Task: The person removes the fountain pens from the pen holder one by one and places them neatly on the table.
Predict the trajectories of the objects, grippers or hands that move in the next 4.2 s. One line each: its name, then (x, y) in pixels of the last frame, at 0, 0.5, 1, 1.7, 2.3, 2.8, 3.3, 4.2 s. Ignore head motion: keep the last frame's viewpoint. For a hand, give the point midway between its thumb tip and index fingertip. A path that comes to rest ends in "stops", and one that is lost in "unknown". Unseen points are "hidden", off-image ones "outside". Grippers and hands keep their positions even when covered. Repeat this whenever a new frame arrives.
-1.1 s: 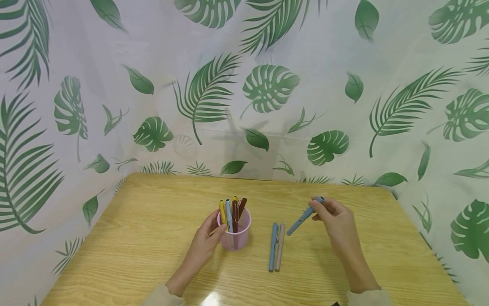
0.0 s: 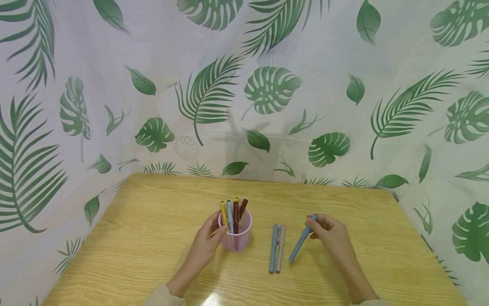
blue fountain pen: (303, 239) (300, 244) (298, 250) (293, 250) (291, 251) (287, 245) stops
right hand: (308, 214) (307, 218) (304, 222) (299, 221) (297, 223) (297, 223) (296, 218) (277, 206)

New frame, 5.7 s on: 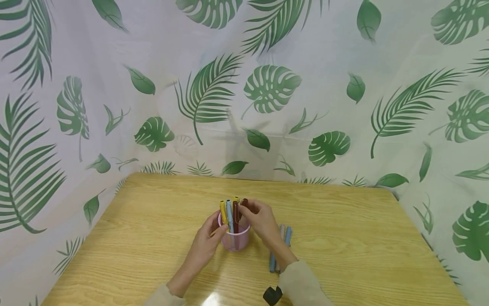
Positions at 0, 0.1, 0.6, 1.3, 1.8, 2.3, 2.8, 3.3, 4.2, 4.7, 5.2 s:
dark red fountain pen: (241, 211) (241, 211) (245, 215) (249, 212) (254, 208) (259, 207) (265, 205) (276, 204) (303, 212) (312, 217) (318, 224)
right hand: (247, 201) (247, 201) (254, 200) (262, 198) (267, 197) (274, 195) (281, 194) (291, 192) (313, 195) (320, 200) (325, 206)

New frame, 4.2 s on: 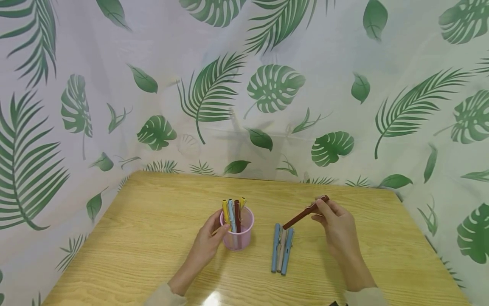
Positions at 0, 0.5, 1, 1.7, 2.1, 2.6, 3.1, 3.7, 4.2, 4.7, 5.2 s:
dark red fountain pen: (306, 212) (305, 215) (313, 221) (319, 233) (315, 241) (312, 248) (306, 253) (303, 254) (299, 254) stops
right hand: (316, 195) (323, 201) (328, 206) (329, 212) (324, 218) (317, 222) (312, 226) (309, 226) (305, 226) (305, 228) (307, 222)

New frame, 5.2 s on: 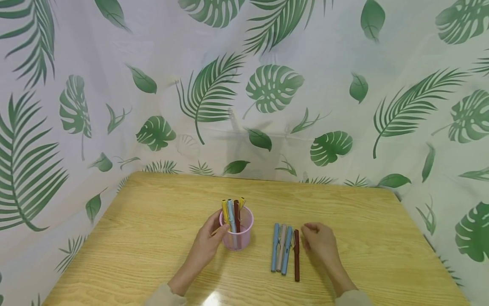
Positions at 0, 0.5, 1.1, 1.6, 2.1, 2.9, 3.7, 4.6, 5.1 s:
yellow fountain pen: (241, 204) (241, 204) (241, 204) (241, 204) (241, 204) (242, 202) (250, 205) (272, 201) (287, 199)
right hand: (306, 221) (296, 213) (273, 203) (259, 198) (251, 196) (247, 199) (264, 191) (290, 189) (302, 186)

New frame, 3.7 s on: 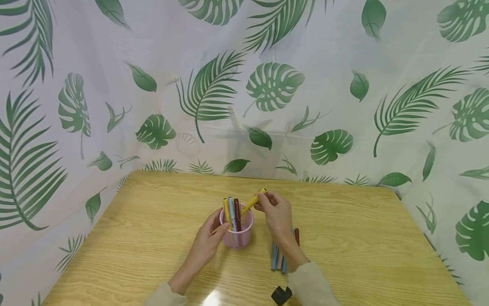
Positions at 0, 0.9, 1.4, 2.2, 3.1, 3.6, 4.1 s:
yellow fountain pen: (251, 204) (273, 200) (287, 198) (310, 203) (328, 212) (334, 219) (334, 227)
right hand: (264, 190) (290, 188) (303, 185) (322, 186) (336, 193) (340, 198) (338, 204)

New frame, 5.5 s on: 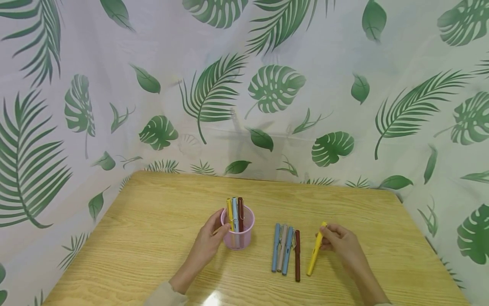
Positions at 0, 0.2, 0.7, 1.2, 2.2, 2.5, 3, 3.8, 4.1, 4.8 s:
yellow fountain pen: (317, 248) (315, 250) (312, 254) (311, 256) (305, 249) stops
right hand: (321, 223) (320, 223) (313, 227) (311, 228) (313, 226) (311, 220) (295, 209) (268, 199) (261, 198) (248, 198)

